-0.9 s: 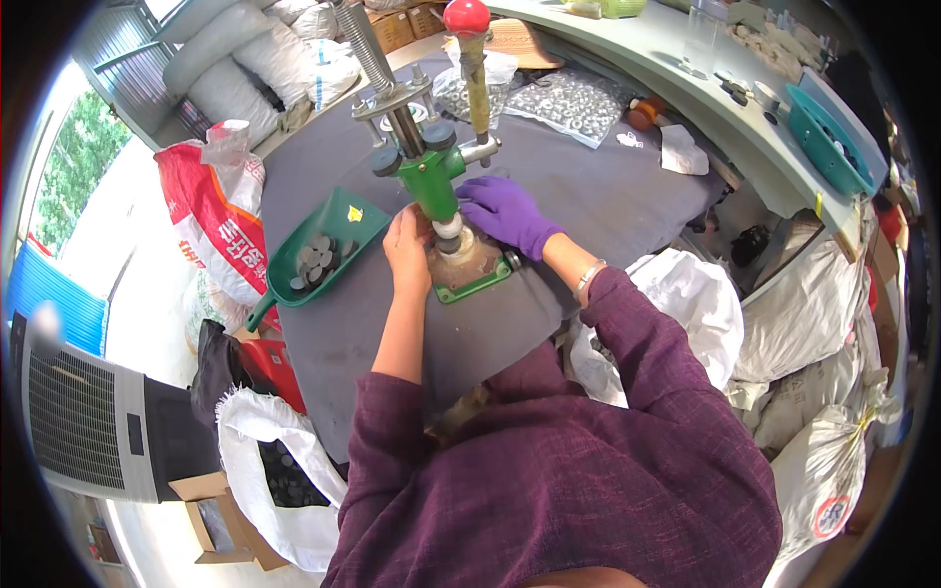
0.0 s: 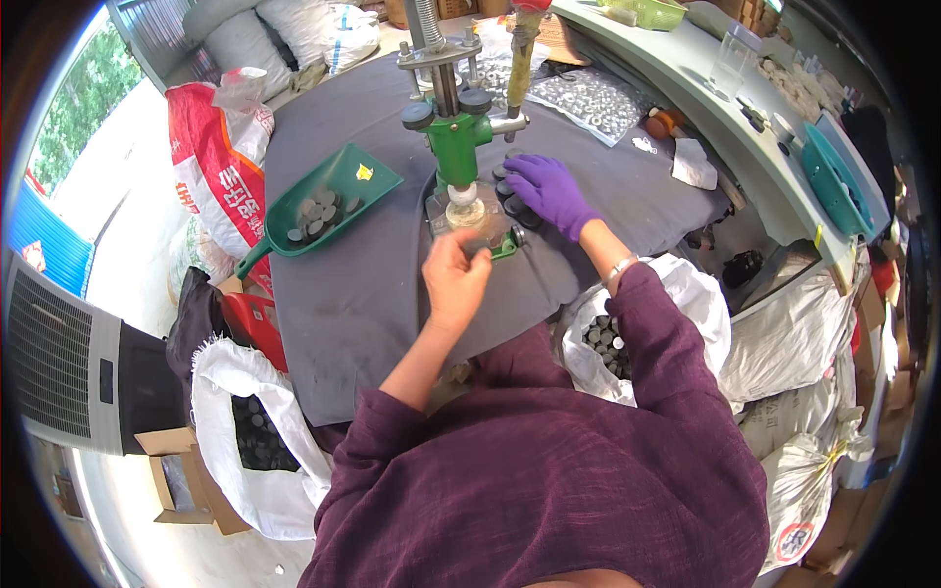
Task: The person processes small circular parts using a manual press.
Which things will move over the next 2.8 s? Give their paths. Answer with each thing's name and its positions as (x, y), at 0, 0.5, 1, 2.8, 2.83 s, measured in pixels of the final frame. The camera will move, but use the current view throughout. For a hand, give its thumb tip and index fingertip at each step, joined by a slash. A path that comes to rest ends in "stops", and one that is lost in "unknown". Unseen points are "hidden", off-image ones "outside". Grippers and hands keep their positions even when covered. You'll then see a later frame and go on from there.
bunch of dark grey round discs: (513, 200) (523, 216) (540, 238) hidden hidden
left hand: (484, 256)/(473, 238) (524, 277)/(510, 240) (542, 277)/(524, 238) (508, 258)/(502, 230) (508, 258)/(502, 230)
right hand: (513, 180)/(511, 164) (498, 188)/(496, 184) (539, 225)/(529, 214) (614, 230)/(602, 226) (604, 228)/(593, 223)

